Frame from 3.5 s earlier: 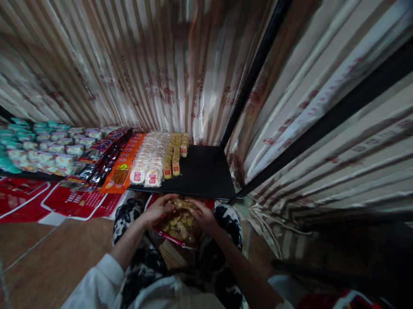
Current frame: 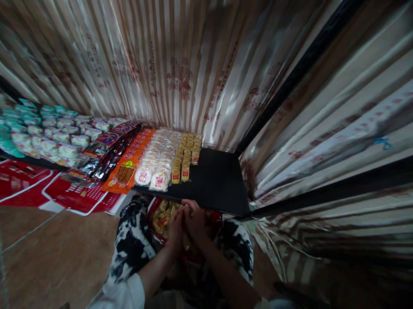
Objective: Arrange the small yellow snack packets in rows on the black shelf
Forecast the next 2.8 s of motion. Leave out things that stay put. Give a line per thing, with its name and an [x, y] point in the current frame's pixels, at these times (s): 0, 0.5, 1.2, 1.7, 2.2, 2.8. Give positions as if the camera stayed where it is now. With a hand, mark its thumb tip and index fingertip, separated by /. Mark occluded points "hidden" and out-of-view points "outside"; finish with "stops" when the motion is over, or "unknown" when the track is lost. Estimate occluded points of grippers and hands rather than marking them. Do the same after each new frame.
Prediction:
small yellow snack packet: hidden [172, 212] [173, 216] [182, 218] [197, 216] [203, 202]
right hand: [187, 206]/[181, 202] [175, 215]/[173, 208] [182, 217]/[178, 209] [194, 216]/[192, 218] [209, 220]/[208, 216] [210, 207]/[208, 200]

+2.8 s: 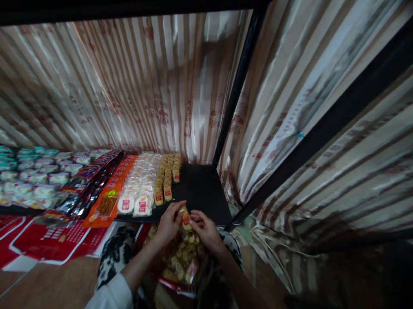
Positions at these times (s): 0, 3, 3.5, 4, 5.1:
small yellow snack packet: [185, 218] [176, 180] stops
small yellow snack packet: hidden hidden hidden [158, 239] [189, 220]
right hand: [189, 221]/[188, 215] [159, 229]/[157, 224] [160, 230]/[157, 229] [161, 237]/[161, 236] [195, 224]/[192, 217]

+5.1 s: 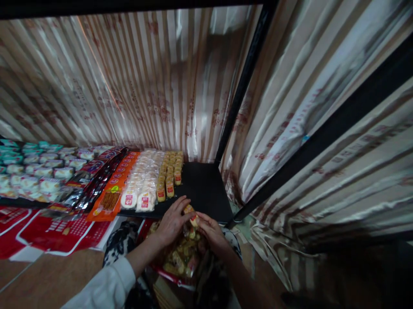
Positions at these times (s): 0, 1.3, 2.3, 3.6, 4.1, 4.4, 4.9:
small yellow snack packet: [192, 215] [179, 183] stops
small yellow snack packet: hidden hidden hidden hidden [162, 233] [167, 237] [175, 242]
left hand: [188, 219]/[197, 213] [183, 191]/[182, 185] [184, 196]/[183, 188] [157, 223]/[160, 224] [156, 239]/[158, 235] [161, 242]/[159, 243] [170, 238]/[169, 239]
right hand: [197, 219]/[194, 213] [183, 188]/[182, 180] [183, 190]/[183, 182] [165, 233]/[162, 223] [168, 231]/[164, 226] [177, 236]/[172, 228] [184, 244]/[183, 232]

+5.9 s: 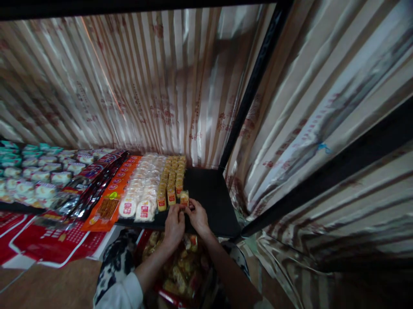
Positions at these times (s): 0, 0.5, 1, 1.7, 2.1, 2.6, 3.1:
small yellow snack packet: hidden hidden hidden hidden [170, 258] [169, 258] [174, 251]
left hand: [181, 212]/[186, 208] [180, 209]/[181, 201] [181, 209]/[182, 201] [167, 232]/[173, 227] [167, 263]/[167, 259] [162, 269]/[168, 255] [165, 259]/[179, 240]
right hand: [187, 207]/[186, 201] [183, 200]/[183, 194] [183, 202]/[182, 194] [184, 213]/[183, 208] [176, 257]/[171, 253] [177, 257]/[171, 249] [179, 256]/[174, 245]

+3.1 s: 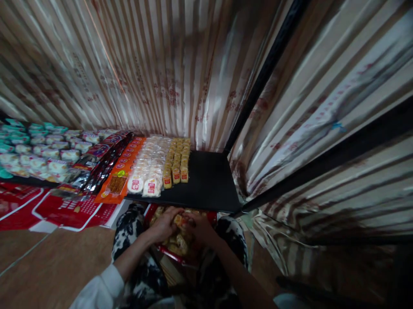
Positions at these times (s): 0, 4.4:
small yellow snack packet: [180, 221] [193, 147]
left hand: [172, 226]/[185, 212] [169, 223]/[168, 219]

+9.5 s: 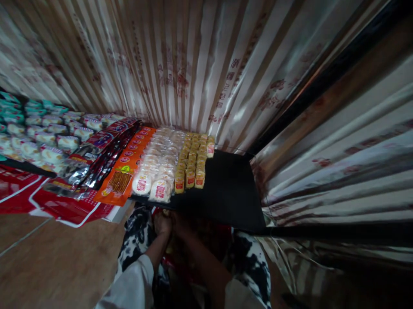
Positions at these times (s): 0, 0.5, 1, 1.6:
small yellow snack packet: hidden [168, 214] [177, 229] [202, 243]
left hand: [166, 216]/[165, 214] [168, 217]/[164, 213] [174, 240]/[175, 231] [198, 240]/[197, 239]

